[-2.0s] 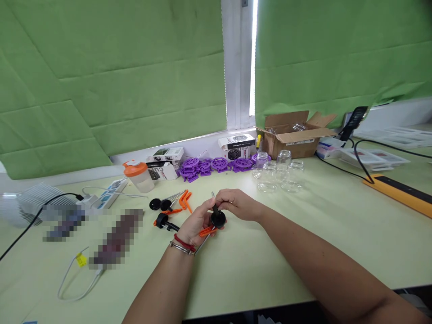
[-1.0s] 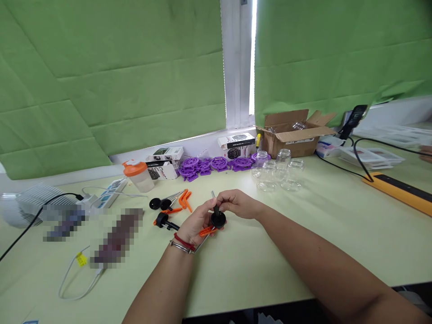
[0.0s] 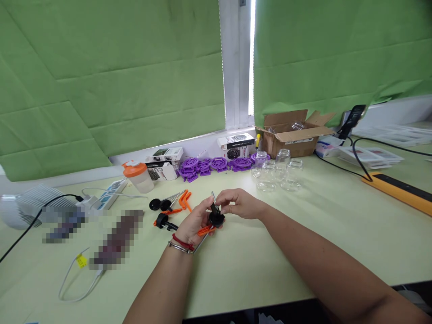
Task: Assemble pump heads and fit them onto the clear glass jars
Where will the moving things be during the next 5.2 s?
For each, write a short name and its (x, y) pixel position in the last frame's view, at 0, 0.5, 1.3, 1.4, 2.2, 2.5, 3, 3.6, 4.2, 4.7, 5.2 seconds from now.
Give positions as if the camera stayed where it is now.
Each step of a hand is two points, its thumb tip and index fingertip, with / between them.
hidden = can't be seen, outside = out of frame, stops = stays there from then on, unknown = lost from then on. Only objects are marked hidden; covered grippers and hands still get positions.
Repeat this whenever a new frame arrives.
black and orange pump head assembly: (215, 219) (211, 214) (211, 209) (210, 209) (213, 208) (212, 208) (209, 200) (208, 181) (196, 193) (148, 199) (148, 229)
left hand: (212, 197)/(217, 209) (204, 193)/(212, 204) (202, 192)/(211, 203) (202, 192)/(210, 203) (202, 193)/(210, 203) (204, 194)/(207, 202) (226, 215)/(206, 198) (204, 195)/(191, 183) (199, 192)/(194, 190) (154, 197)/(152, 197) unknown
right hand: (221, 212)/(219, 210) (219, 217)/(210, 201) (217, 214)/(208, 199) (217, 212)/(209, 196) (217, 212)/(212, 201) (218, 211)/(212, 202) (217, 199)/(217, 201) (221, 193)/(222, 189) (216, 203)/(212, 199) (221, 201)/(217, 197) (222, 200)/(217, 197)

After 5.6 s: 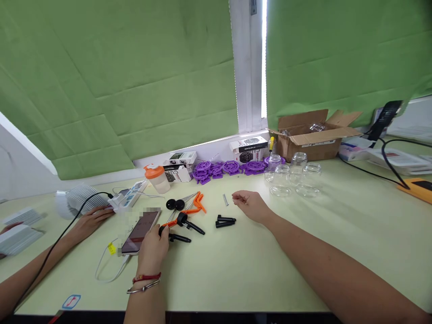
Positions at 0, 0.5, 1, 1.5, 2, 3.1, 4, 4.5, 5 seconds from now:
black pump cap with metal spout: (180, 204) (180, 204) (181, 204) (183, 201) (200, 189) (227, 195) (235, 197) (228, 202) (230, 203)
orange pump lever: (199, 202) (199, 202) (197, 200) (212, 190) (245, 174) (237, 189) (241, 189) (234, 195) (234, 200)
left hand: (166, 226)/(164, 229) (173, 202)/(179, 196) (178, 203)/(180, 201) (178, 198)/(179, 202) (192, 190)/(197, 188) (218, 199)/(225, 191) (232, 199)/(227, 192) (235, 207)/(228, 193) (237, 210)/(232, 192)
right hand: (235, 201)/(231, 198) (233, 206)/(228, 204) (205, 217)/(205, 218) (220, 197)/(219, 196) (252, 181)/(254, 183) (245, 201)/(240, 185) (243, 200)/(239, 190) (239, 202)/(236, 195) (241, 209)/(237, 198)

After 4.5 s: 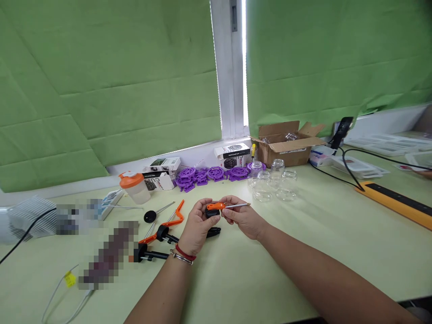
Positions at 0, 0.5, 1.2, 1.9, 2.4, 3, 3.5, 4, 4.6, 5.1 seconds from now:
black pump cap with metal spout: (212, 212) (214, 213) (215, 217) (220, 214) (211, 209) (190, 203) (190, 203) (191, 202) (192, 203) (216, 215)
orange pump lever: (217, 206) (217, 212) (217, 210) (222, 208) (215, 201) (195, 194) (195, 195) (195, 195) (197, 196) (222, 209)
small metal spring: (209, 208) (209, 208) (209, 208) (209, 208) (209, 208) (209, 208) hidden hidden (219, 190) (218, 197)
left hand: (219, 216)/(212, 202) (222, 220)/(217, 201) (212, 209)/(216, 203) (222, 219)/(216, 213) (215, 214)/(203, 205) (196, 203)/(187, 199) (197, 204)/(188, 200) (197, 205)/(189, 200) (199, 205)/(191, 200) (220, 220)/(214, 211)
right hand: (224, 211)/(221, 204) (225, 219)/(222, 207) (224, 211)/(219, 206) (231, 208)/(226, 204) (228, 202)/(222, 199) (218, 212)/(212, 213) (211, 217)/(213, 220) (209, 221)/(211, 224) (223, 188)/(220, 187) (223, 189)/(224, 189)

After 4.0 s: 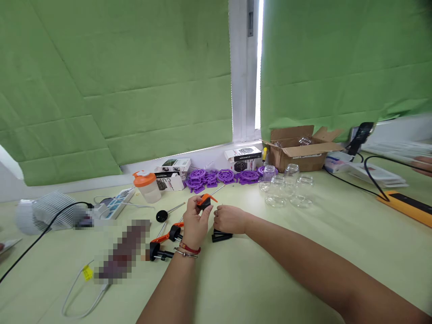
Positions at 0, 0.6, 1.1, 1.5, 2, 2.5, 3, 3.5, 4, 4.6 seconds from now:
black pump cap with metal spout: (205, 203) (206, 204) (232, 218) (231, 216) (232, 217) (234, 219) (227, 214) (207, 204) stops
orange pump lever: (208, 196) (210, 197) (237, 211) (237, 210) (239, 211) (242, 215) (223, 208) (211, 197) (208, 196) (210, 194)
small metal spring: hidden (234, 193) (235, 199) (234, 201) (233, 203) hidden hidden hidden hidden hidden
black plastic pump cylinder: (223, 234) (223, 234) (223, 234) (223, 234) (223, 234) (223, 234) (223, 234) (221, 232) (221, 231) (226, 216)
left hand: (211, 206)/(203, 201) (213, 207)/(205, 201) (235, 223)/(229, 213) (235, 221)/(229, 211) (237, 223)/(232, 206) (239, 222)/(234, 206) (231, 212)/(226, 200) (210, 201)/(202, 202) (208, 202)/(202, 201) (211, 201)/(206, 199)
right hand: (220, 223)/(222, 226) (238, 191)/(235, 189) (241, 192)/(241, 192) (240, 192)/(240, 192) (239, 196)/(238, 198) (234, 206)/(232, 207) (233, 210)/(223, 214) (229, 233)/(228, 235) (227, 233)/(226, 234) (230, 214)/(234, 221)

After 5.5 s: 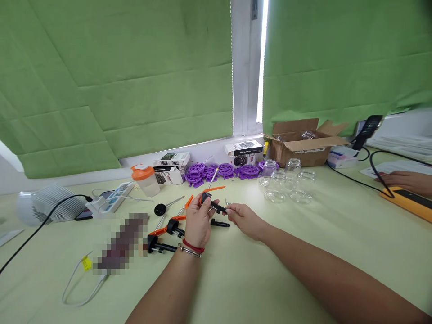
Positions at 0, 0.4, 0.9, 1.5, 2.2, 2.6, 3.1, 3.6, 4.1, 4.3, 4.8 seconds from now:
right hand: (225, 210)/(226, 218) (227, 207)/(226, 213) (228, 204)/(229, 214) (229, 204)/(228, 211) (230, 203)/(228, 210) (231, 203)/(228, 210) (229, 205)/(227, 213) (227, 206)/(226, 213) stops

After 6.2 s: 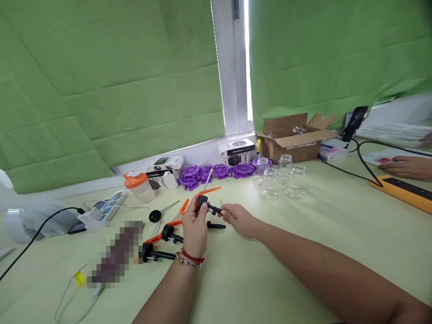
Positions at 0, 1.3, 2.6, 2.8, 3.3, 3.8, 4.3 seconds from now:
black plastic pump cylinder: (217, 211) (216, 215) (225, 221) (225, 221) (226, 221) (225, 220) (218, 210)
left hand: (206, 204)/(203, 195) (215, 214)/(198, 192) (233, 234)/(201, 188) (234, 232)/(203, 188) (232, 228)/(207, 191) (230, 225)/(207, 193) (223, 217)/(201, 191)

